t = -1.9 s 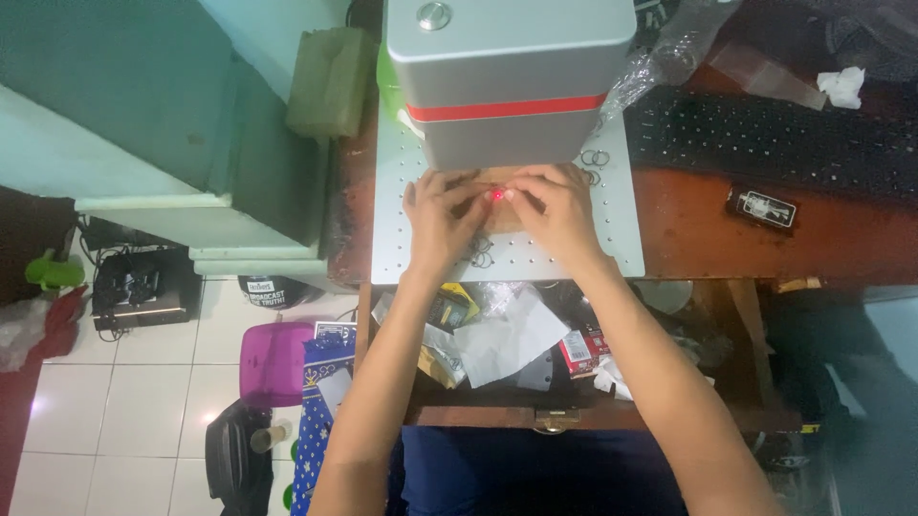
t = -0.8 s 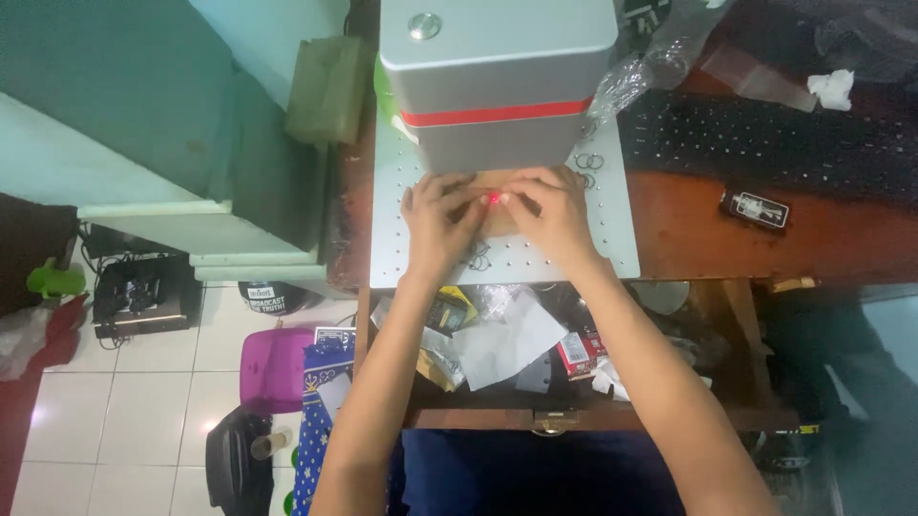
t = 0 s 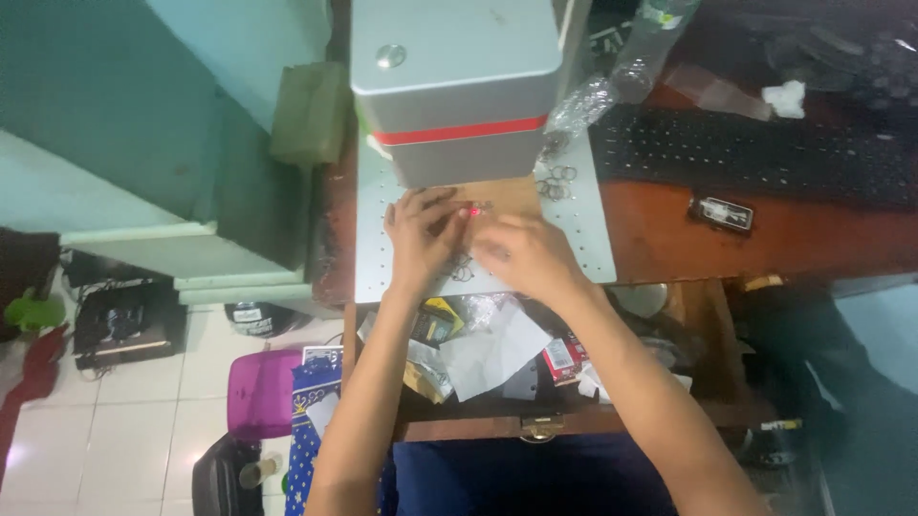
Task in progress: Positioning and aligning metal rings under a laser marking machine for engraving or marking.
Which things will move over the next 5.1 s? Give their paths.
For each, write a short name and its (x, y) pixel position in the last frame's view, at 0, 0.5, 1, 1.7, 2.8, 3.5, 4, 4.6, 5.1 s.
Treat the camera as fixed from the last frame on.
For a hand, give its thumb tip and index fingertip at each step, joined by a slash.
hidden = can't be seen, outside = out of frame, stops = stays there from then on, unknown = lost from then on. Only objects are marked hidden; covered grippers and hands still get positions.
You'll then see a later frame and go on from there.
small metal ring: hidden hidden hidden (485, 268) (459, 207) (458, 212) (464, 220) stops
left hand: (468, 210)/(468, 207) (465, 210)/(465, 206) (463, 212)/(464, 206) (462, 210)/(463, 205) (459, 213)/(454, 200) (455, 216)/(451, 211) (450, 222)/(453, 214) (462, 229)/(462, 226) (458, 226)/(458, 224)
right hand: (476, 251)/(473, 243) (607, 114)/(636, 102) (450, 302)/(459, 280) (490, 280)/(488, 270) (469, 205)/(463, 210) (467, 209)/(466, 199) (475, 218)/(475, 211) stops

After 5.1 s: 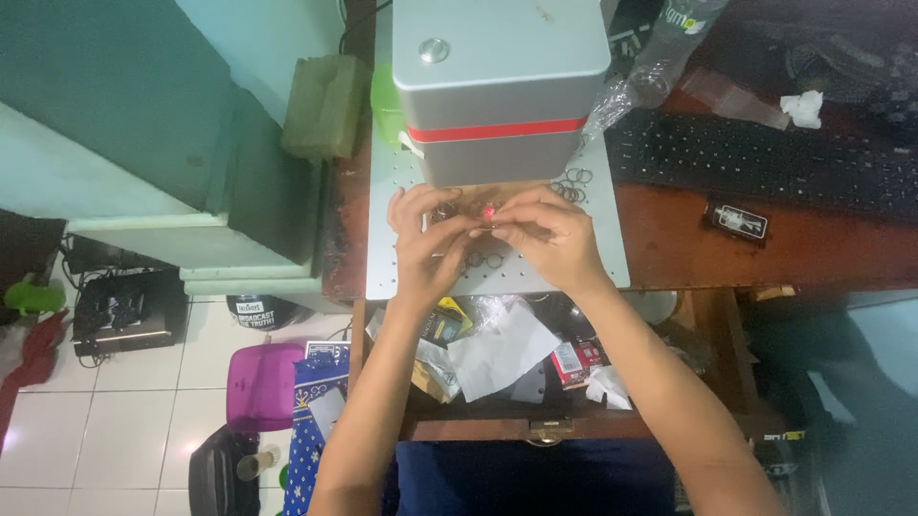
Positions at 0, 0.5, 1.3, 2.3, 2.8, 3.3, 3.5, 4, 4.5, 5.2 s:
right hand: (492, 226)/(494, 219) (488, 224)/(489, 224) (491, 237)/(492, 231) (497, 209)/(498, 201) stops

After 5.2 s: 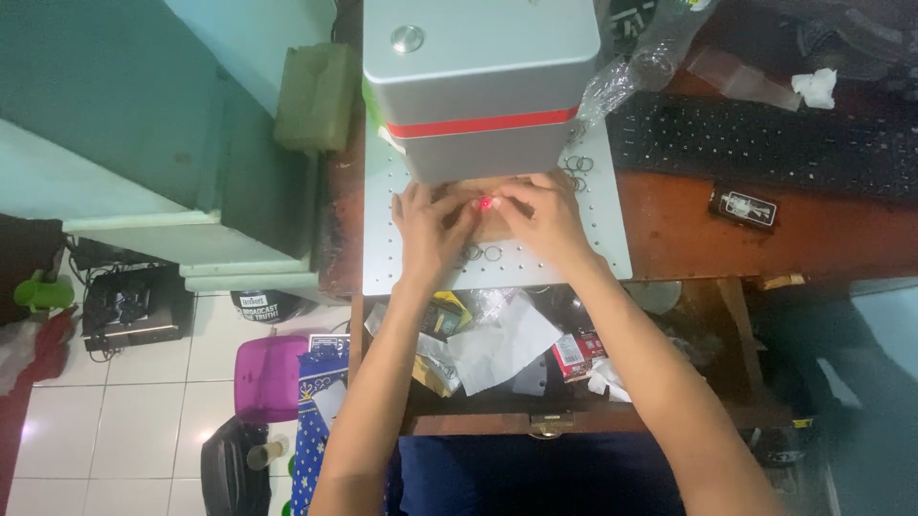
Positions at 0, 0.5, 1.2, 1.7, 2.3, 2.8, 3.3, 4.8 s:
small metal ring: (485, 204) (486, 203) (485, 202) (564, 172) hidden hidden hidden hidden
small metal ring: (493, 254) (493, 254) (493, 254) (493, 254) (493, 253) (497, 227) (495, 218) (490, 209)
left hand: (474, 205)/(475, 202) (474, 206)/(476, 200) (463, 218)/(464, 206) (476, 205)/(475, 203) (479, 202)/(477, 200) (479, 206)/(481, 195) (493, 226)/(495, 220) (485, 216)/(487, 207)
right hand: (496, 202)/(499, 193) (493, 203)/(497, 194) (498, 201)/(497, 193) (548, 166)/(556, 156) (513, 270)/(502, 261) (509, 221)/(500, 222) (506, 208)/(495, 213) (500, 211)/(498, 200)

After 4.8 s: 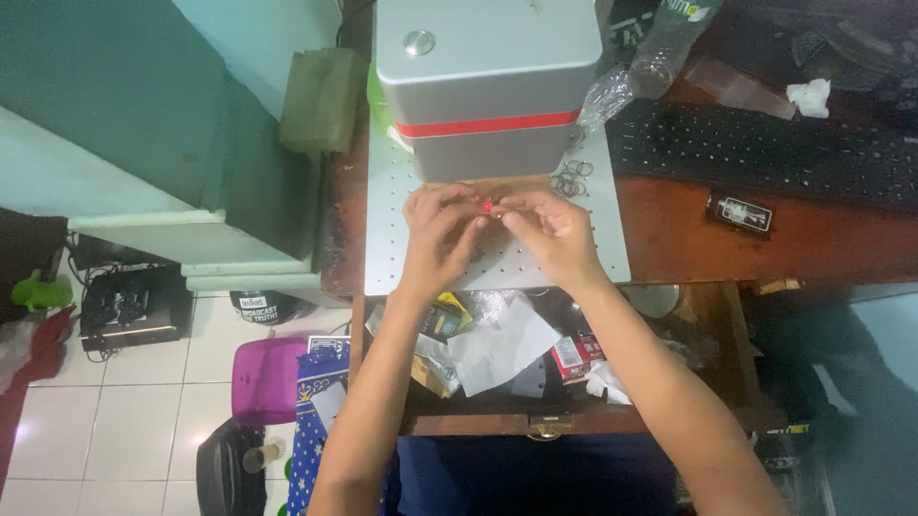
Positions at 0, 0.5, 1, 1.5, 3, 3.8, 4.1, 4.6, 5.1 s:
small metal ring: (492, 212) (496, 220) (505, 247) (485, 205) stops
left hand: (487, 219)/(489, 210) (472, 215)/(483, 206) (479, 219)/(482, 206) (472, 205)/(475, 197) stops
right hand: (501, 215)/(500, 203) (509, 216)/(510, 213) (511, 240)/(509, 251) (499, 203)/(500, 194) stops

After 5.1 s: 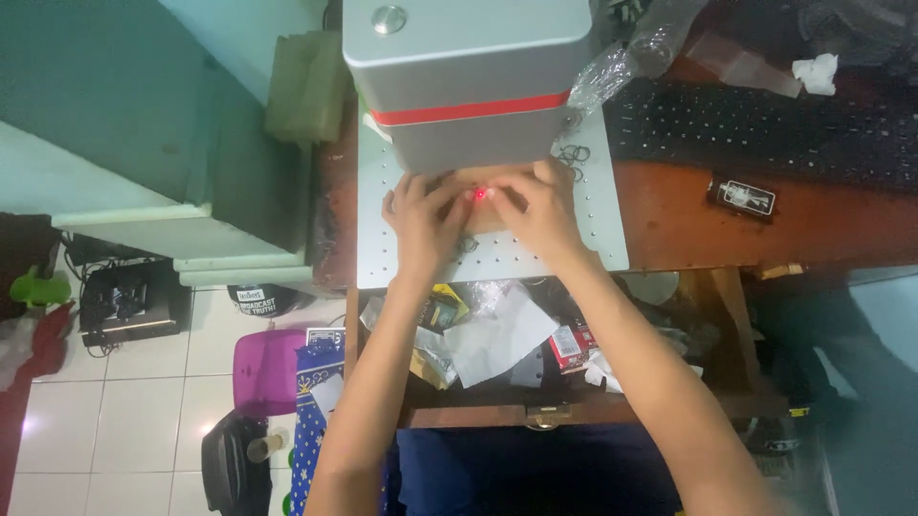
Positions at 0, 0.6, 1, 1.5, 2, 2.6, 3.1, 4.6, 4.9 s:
small metal ring: (479, 193) (568, 167) hidden hidden hidden hidden hidden hidden hidden
small metal ring: hidden hidden hidden hidden hidden hidden (481, 245) (481, 202) (439, 185)
left hand: (469, 196)/(469, 191) (465, 191)/(467, 189) (463, 198)/(469, 195) (463, 198)/(466, 195) (465, 190)/(466, 186) (463, 194)/(464, 189) (465, 192)/(466, 187) (474, 209)/(482, 195) (439, 183)/(439, 172)
right hand: (493, 194)/(493, 186) (573, 171)/(578, 166) (641, 116)/(647, 84) (646, 93)/(646, 72) (548, 170)/(555, 166) (479, 249)/(486, 250) (491, 235)/(490, 232) (485, 206)/(481, 197) (490, 206)/(484, 193)

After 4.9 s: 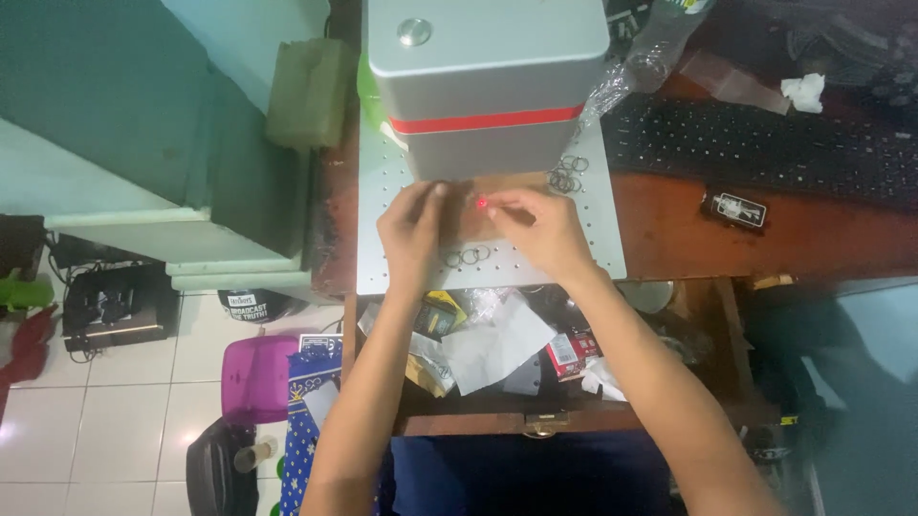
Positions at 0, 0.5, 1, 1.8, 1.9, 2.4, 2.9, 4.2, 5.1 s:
small metal ring: (455, 259) (453, 259) (485, 211) (488, 218) (491, 218) (489, 220) (496, 224) (483, 202) (482, 202)
left hand: (442, 189)/(442, 178) (423, 177)/(420, 163) (478, 219)/(480, 205) (494, 225)/(490, 213) (493, 224)/(492, 210) (482, 221)/(484, 210) (494, 236)/(490, 223) (472, 203)/(468, 198) (472, 204)/(471, 200)
right hand: (493, 212)/(487, 199) (456, 246)/(450, 237) (490, 216)/(490, 209) (493, 214)/(489, 208) (493, 213)/(494, 212) (496, 219)/(500, 216) (499, 216)/(502, 214) (494, 199)/(491, 189) (493, 202)/(492, 194)

